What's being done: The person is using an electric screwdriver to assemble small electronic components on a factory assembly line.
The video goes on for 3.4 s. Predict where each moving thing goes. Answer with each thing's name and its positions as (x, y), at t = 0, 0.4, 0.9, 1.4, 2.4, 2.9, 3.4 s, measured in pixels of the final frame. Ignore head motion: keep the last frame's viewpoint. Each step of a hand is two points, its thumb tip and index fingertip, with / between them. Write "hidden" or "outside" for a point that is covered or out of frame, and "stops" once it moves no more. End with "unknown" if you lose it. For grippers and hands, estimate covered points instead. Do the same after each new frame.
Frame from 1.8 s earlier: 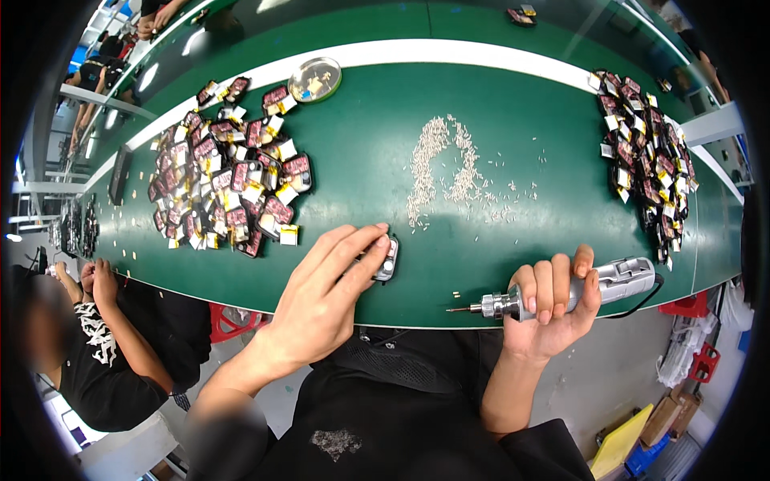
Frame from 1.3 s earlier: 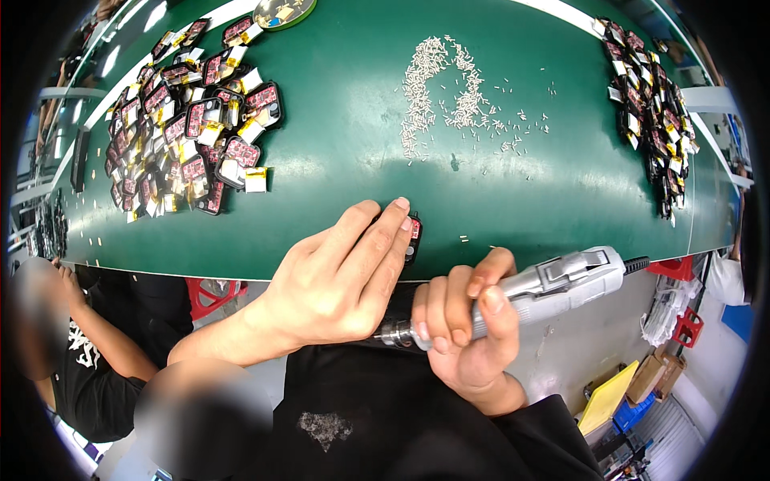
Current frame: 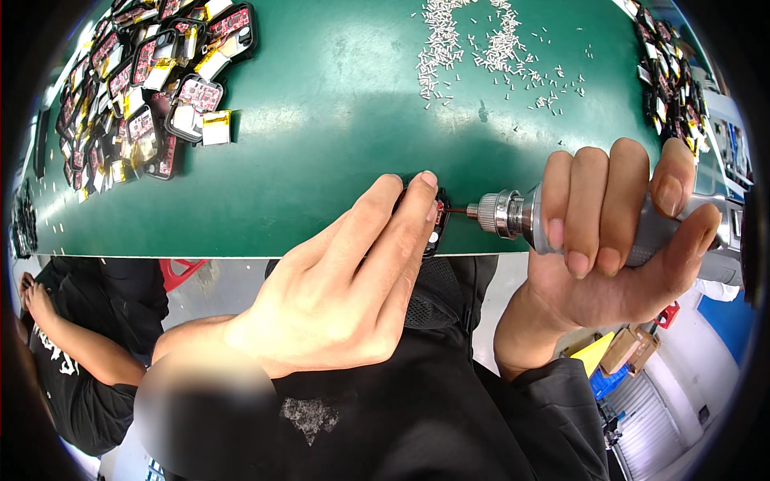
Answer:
silver electric screwdriver: (626, 222) (649, 240) (696, 278) (634, 231) (653, 249) (655, 256) (652, 247)
small black electronic module with battery: (434, 220) (432, 218) (331, 159) hidden hidden hidden hidden
left hand: (382, 251)/(412, 204) (378, 257)/(402, 211) (303, 192)/(314, 127) (287, 59)/(311, 5) (486, 221)/(478, 218) (492, 237)/(489, 239) (492, 238)/(493, 242)
right hand: (724, 226)/(671, 214) (705, 261)/(625, 228) (704, 297)/(678, 248) (648, 212)/(630, 210) (659, 213)/(648, 219) (669, 223)/(656, 231) (664, 215)/(655, 223)

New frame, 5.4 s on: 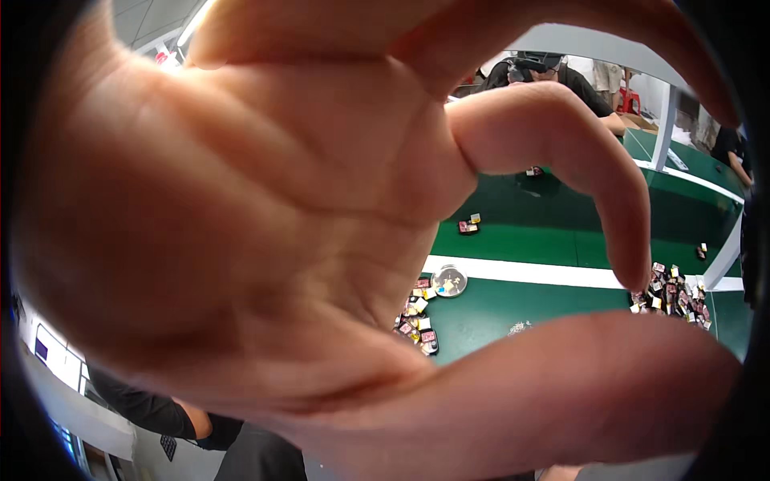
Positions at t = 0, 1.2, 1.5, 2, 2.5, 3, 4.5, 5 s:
silver electric screwdriver: hidden (605, 422) (603, 424) (590, 428) (536, 450) (525, 452) (550, 398) (601, 425)
small black electronic module with battery: (469, 225) (449, 221) (454, 238) (469, 404) (478, 424) (486, 439) (496, 440) hidden
left hand: (523, 185)/outside (452, 224)/(447, 208) (462, 243)/(463, 231) (451, 410)/(474, 390) (457, 423)/(478, 407) (461, 440)/(482, 422) (465, 445)/(480, 425) (359, 333)/(368, 307)
right hand: (615, 401)/(608, 403) (612, 409)/(603, 411) (614, 410)/(605, 413) (607, 413)/(598, 415) (527, 445)/(521, 446) (504, 448)/(497, 449) (536, 404)/(539, 401) (611, 415)/(600, 418)

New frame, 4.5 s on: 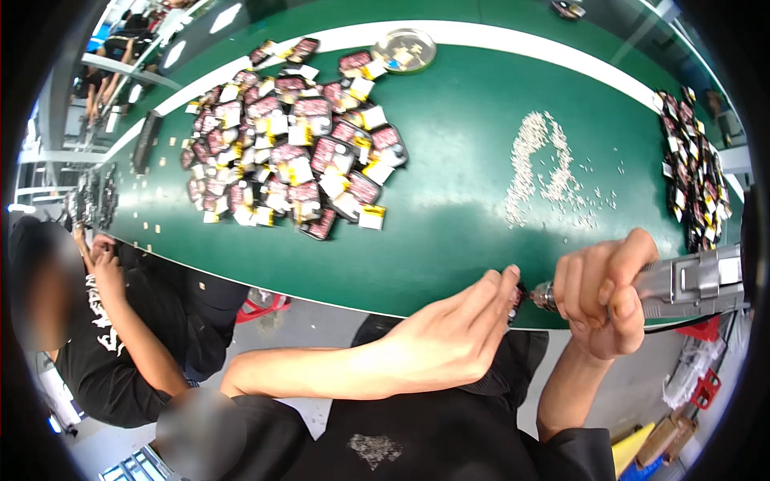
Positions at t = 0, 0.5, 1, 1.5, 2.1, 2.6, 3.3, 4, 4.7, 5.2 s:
silver electric screwdriver: (650, 286) (661, 312) (651, 304) (649, 307) (646, 329) (649, 327) (650, 299) (648, 294) (638, 298) (590, 333)
small black electronic module with battery: (568, 8) (568, 8) (568, 8) (568, 8) (568, 8) (568, 8) (568, 8) outside (481, 264) (489, 271)
left hand: (479, 322)/(498, 290) (265, 171)/(264, 121) (481, 200)/(506, 188) (479, 231)/(495, 227) (528, 326)/(530, 333) (540, 322)/(533, 320) (395, 31)/(422, 4) outside (430, 287)/(479, 247) (461, 279)/(478, 259)
right hand: (636, 300)/(621, 280) (675, 302)/(658, 298) (660, 295)/(646, 294) (660, 296)/(648, 296) (701, 321)/(688, 316) (698, 320)/(686, 314) (661, 279)/(655, 281) (654, 277)/(645, 279) (660, 279)/(653, 280) (588, 324)/(577, 323)

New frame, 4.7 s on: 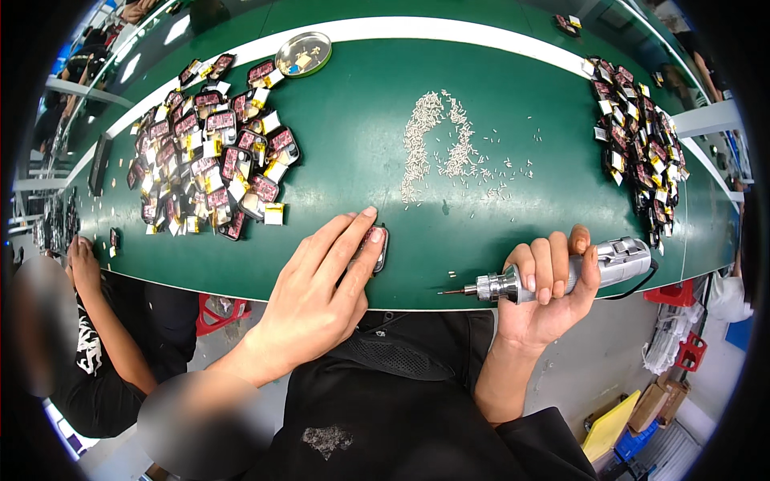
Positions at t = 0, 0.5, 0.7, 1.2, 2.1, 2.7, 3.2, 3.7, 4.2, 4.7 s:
silver electric screwdriver: (570, 272) (505, 312) (484, 322) (550, 323) (526, 274) (623, 299) (584, 287) (589, 279) (594, 285) (612, 292)
small black electronic module with battery: (375, 248) (389, 255) (423, 277) (426, 291) (429, 287) (176, 187) hidden hidden hidden hidden
left hand: (341, 276)/(378, 232) (369, 266)/(379, 245) (396, 294)/(408, 266) (388, 318)/(409, 282) (388, 320)/(404, 280) (217, 195)/(207, 150) (381, 175)/(393, 153) (386, 141)/(390, 135) (406, 244)/(407, 242) (439, 285)/(439, 287)
right hand: (596, 249)/(585, 251) (500, 302)/(488, 302) (444, 317)/(440, 311) (588, 324)/(554, 315) (539, 286)/(518, 276) (647, 295)/(625, 292) (595, 273)/(579, 276) (595, 270)/(579, 273) (593, 272)/(579, 275) (619, 271)/(603, 276)

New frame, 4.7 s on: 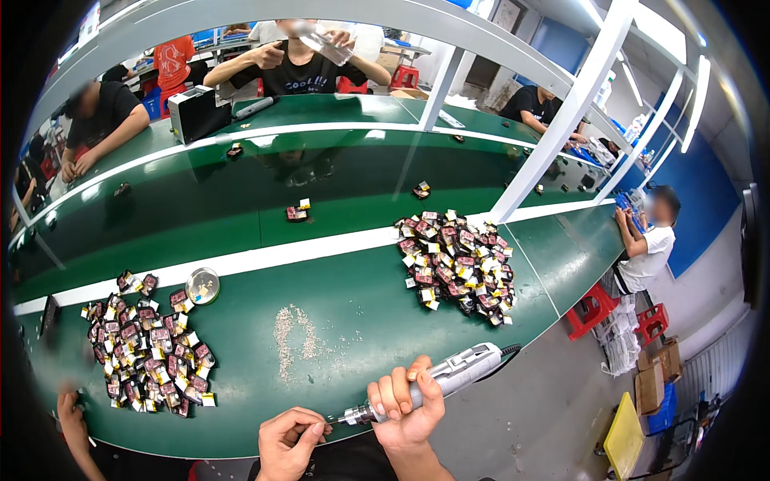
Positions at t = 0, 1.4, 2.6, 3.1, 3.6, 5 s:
silver electric screwdriver: (427, 384) (433, 372) (365, 431) (347, 441) (362, 414) (408, 385)
small black electronic module with battery: (297, 212) (279, 212) (274, 420) (292, 422) (296, 426) hidden
left hand: (319, 423)/(322, 425) (278, 225)/(265, 207) (275, 425)/(282, 407) (294, 445)/(295, 423) (296, 453)/(295, 425) (162, 368)/(160, 337)
right hand: (425, 370)/(414, 378) (433, 359)/(426, 366) (358, 430)/(352, 434) (313, 448)/(311, 445) (393, 397)/(367, 401) (414, 378)/(397, 379)

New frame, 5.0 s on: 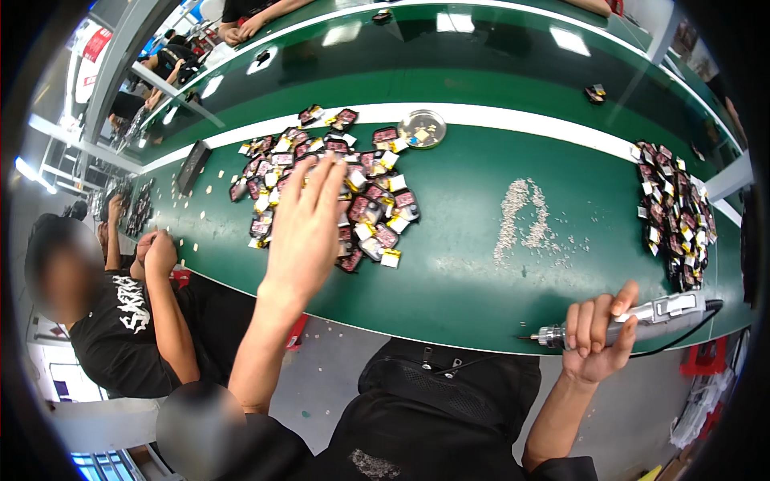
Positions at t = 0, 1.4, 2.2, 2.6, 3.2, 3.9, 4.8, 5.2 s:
small black electronic module with battery: (594, 93) (594, 93) (594, 93) (594, 93) (594, 93) (594, 93) (594, 93) (505, 66)
left hand: (338, 208)/(349, 169) (475, 232)/(478, 220) (470, 250)/(475, 246) (486, 295)/(486, 295) (508, 321)/(515, 333) (525, 316)/(516, 340) (495, 185)/(507, 171) (500, 88)/(484, 63)
right hand: (639, 317)/(619, 310) (608, 303)/(597, 311) (606, 308)/(597, 313) (655, 311)/(645, 312) (670, 305)/(653, 304) (673, 312)/(656, 308) (647, 298)/(638, 297) (631, 300)/(621, 303)

